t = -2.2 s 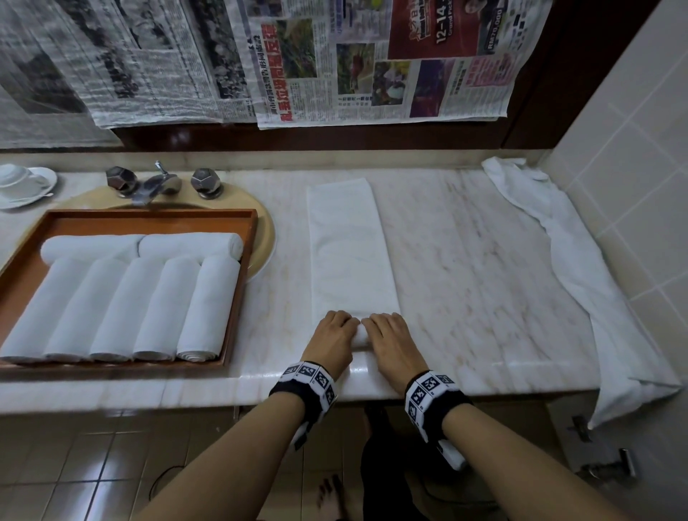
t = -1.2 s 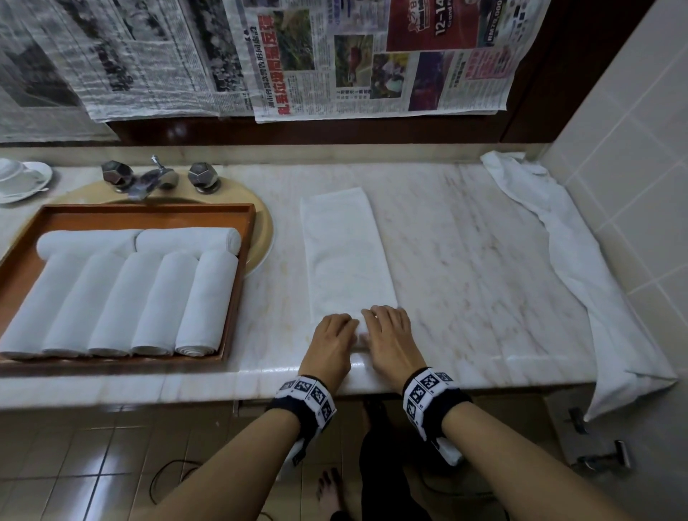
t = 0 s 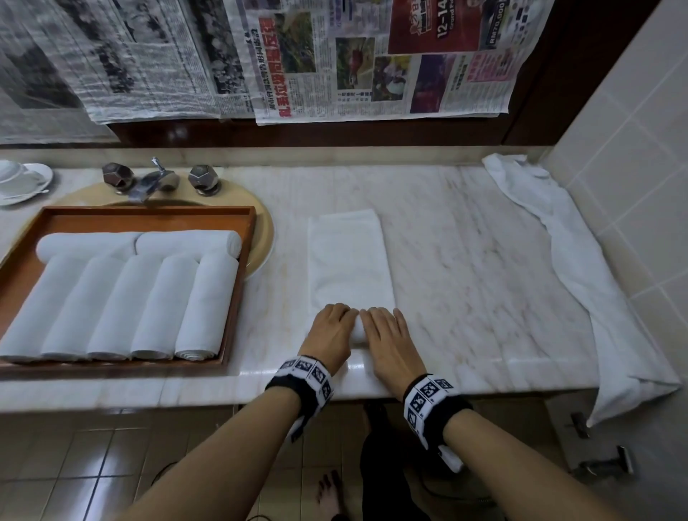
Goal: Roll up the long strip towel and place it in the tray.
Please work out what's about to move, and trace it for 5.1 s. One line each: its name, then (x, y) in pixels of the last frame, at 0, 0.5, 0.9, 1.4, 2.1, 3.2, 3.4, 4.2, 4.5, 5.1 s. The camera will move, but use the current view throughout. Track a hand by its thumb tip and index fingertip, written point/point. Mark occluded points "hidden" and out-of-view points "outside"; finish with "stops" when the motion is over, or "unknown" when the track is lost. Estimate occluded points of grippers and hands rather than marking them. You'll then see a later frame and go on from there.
white hand towel: (350, 277) (349, 279) (343, 289) (348, 289) (348, 286) (349, 277) (349, 276) (279, 237) (221, 229) (236, 240)
left hand: (341, 341)/(355, 318) (341, 329)/(354, 316) (347, 333)/(351, 321) (341, 336)/(353, 314) (338, 329)/(341, 290) (347, 279)/(340, 245) (352, 272)/(339, 235) (260, 231)/(267, 207) (185, 222)/(194, 203) (195, 226)/(210, 216)
right hand: (378, 345)/(367, 327) (376, 339)/(367, 316) (368, 317)/(360, 309) (370, 308)/(361, 303) (365, 292)/(357, 282) (362, 278)/(357, 240) (358, 275)/(357, 235) (263, 234)/(276, 209) (209, 227)/(225, 195) (227, 244)/(232, 252)

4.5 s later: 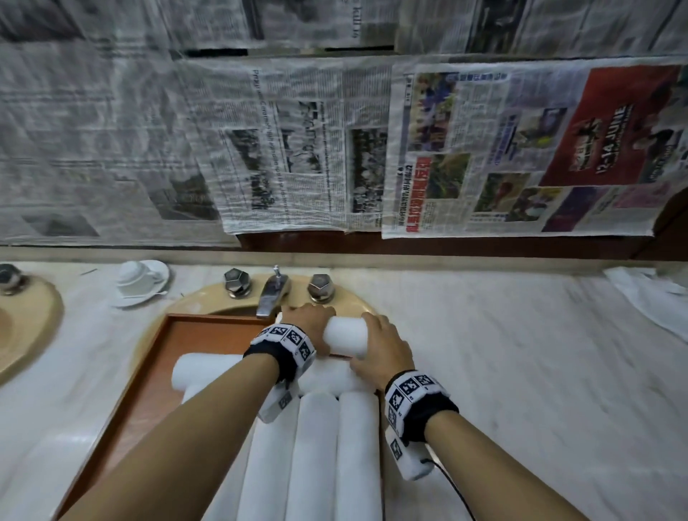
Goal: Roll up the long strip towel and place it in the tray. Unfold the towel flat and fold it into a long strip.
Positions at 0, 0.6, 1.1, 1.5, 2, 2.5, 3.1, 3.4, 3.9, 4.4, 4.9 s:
white hand towel with label: (658, 301) (658, 301) (658, 301) (658, 301) (658, 301) (658, 301) outside outside (671, 191) outside outside
left hand: (322, 349)/(328, 326) (328, 350)/(334, 333) (349, 338)/(338, 332) (343, 328)/(338, 326) (466, 336)/(464, 351) outside outside outside outside unknown
right hand: (352, 360)/(363, 320) (368, 378)/(367, 382) (366, 375)/(364, 371) (366, 374)/(365, 367) (479, 365)/(467, 369) outside outside outside outside unknown

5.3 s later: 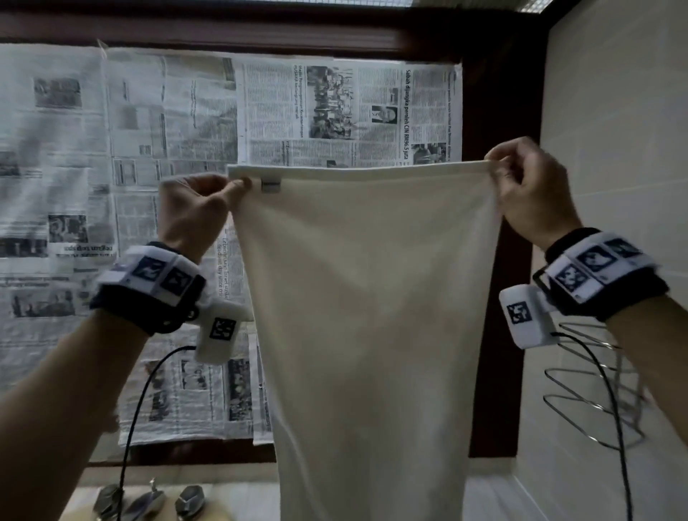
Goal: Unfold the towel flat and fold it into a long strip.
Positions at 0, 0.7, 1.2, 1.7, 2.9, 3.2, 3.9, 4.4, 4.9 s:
white hand towel with label: (371, 349) (363, 469) outside stops
left hand: (249, 178)/(246, 189) (276, 304)/(270, 317) (315, 502)/(309, 493) outside outside outside outside outside outside
right hand: (496, 164)/(487, 161) (444, 297)/(436, 298) (414, 506)/(421, 484) outside outside outside outside outside outside

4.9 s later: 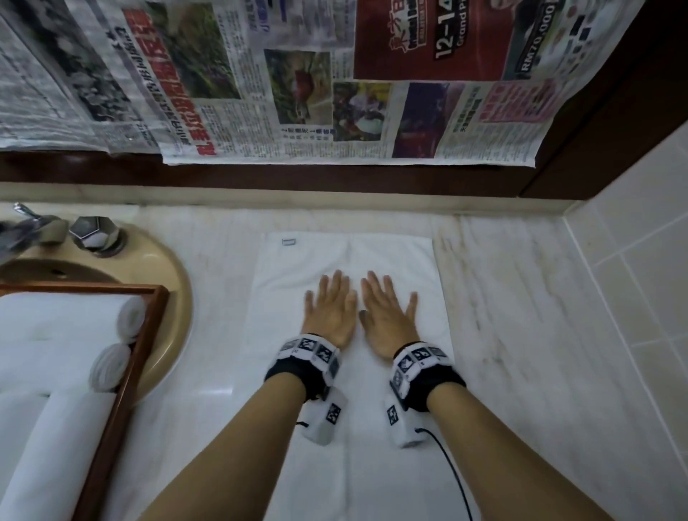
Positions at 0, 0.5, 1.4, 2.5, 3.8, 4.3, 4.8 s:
white hand towel with label: (347, 376) (347, 376) (347, 376) (347, 376) (347, 376) (351, 374) (340, 390)
left hand: (346, 292)/(336, 271) (349, 263)/(350, 249) (301, 264)/(290, 238) (272, 471)/(261, 421) (296, 303)/(284, 272) (298, 298)/(279, 266) (417, 355)/(392, 368)
right hand: (360, 310)/(368, 277) (363, 281)/(361, 251) (394, 275)/(397, 246) (395, 472)/(415, 425) (400, 285)/(396, 259) (430, 244)/(430, 242) (374, 222)/(372, 222)

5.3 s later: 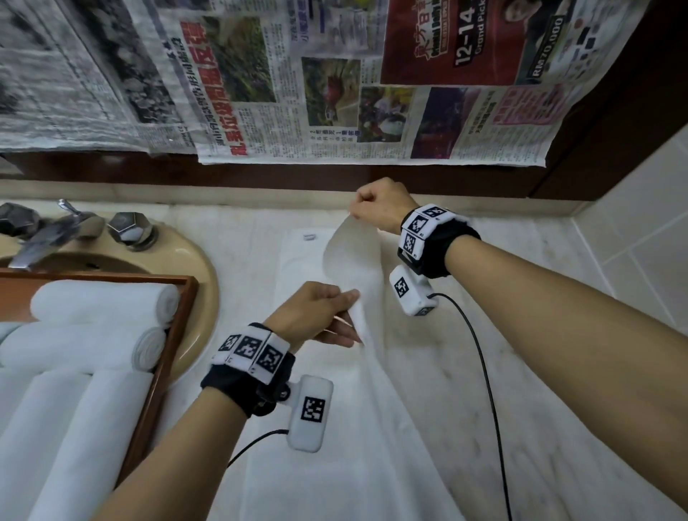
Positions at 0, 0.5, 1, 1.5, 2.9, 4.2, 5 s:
white hand towel with label: (344, 376) (327, 375) (329, 367) (330, 364) (324, 401) (322, 410) (316, 419)
left hand: (360, 291)/(354, 316) (282, 308)/(280, 335) (269, 306)/(271, 317) (275, 303)/(274, 317) (292, 326)/(295, 316) outside outside
right hand: (357, 210)/(360, 220) (315, 235)/(302, 235) (312, 234)/(310, 230) (315, 230)/(305, 226) (360, 392)/(358, 368) (356, 500)/(360, 397) outside/(361, 441)

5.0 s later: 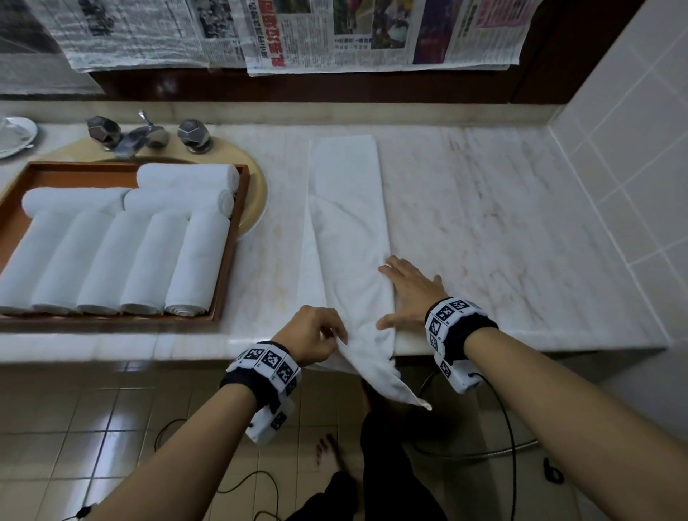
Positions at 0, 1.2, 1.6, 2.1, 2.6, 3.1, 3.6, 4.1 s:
white hand towel with label: (347, 263) (345, 265) (344, 265) (342, 256) (342, 258) (341, 251) (341, 247) (342, 245)
left hand: (329, 344)/(342, 346) (295, 335)/(308, 338) (291, 337)/(302, 343) (307, 339)/(304, 345) (307, 340)/(303, 347) (298, 318)/(299, 324) (303, 303)/(298, 308) (338, 256)/(318, 234)
right hand: (377, 326)/(382, 267) (376, 319)/(385, 268) (380, 317)/(387, 272) (321, 295)/(298, 299) (309, 275)/(296, 290) (312, 272)/(299, 281) (311, 252)/(298, 260) (354, 252)/(358, 224)

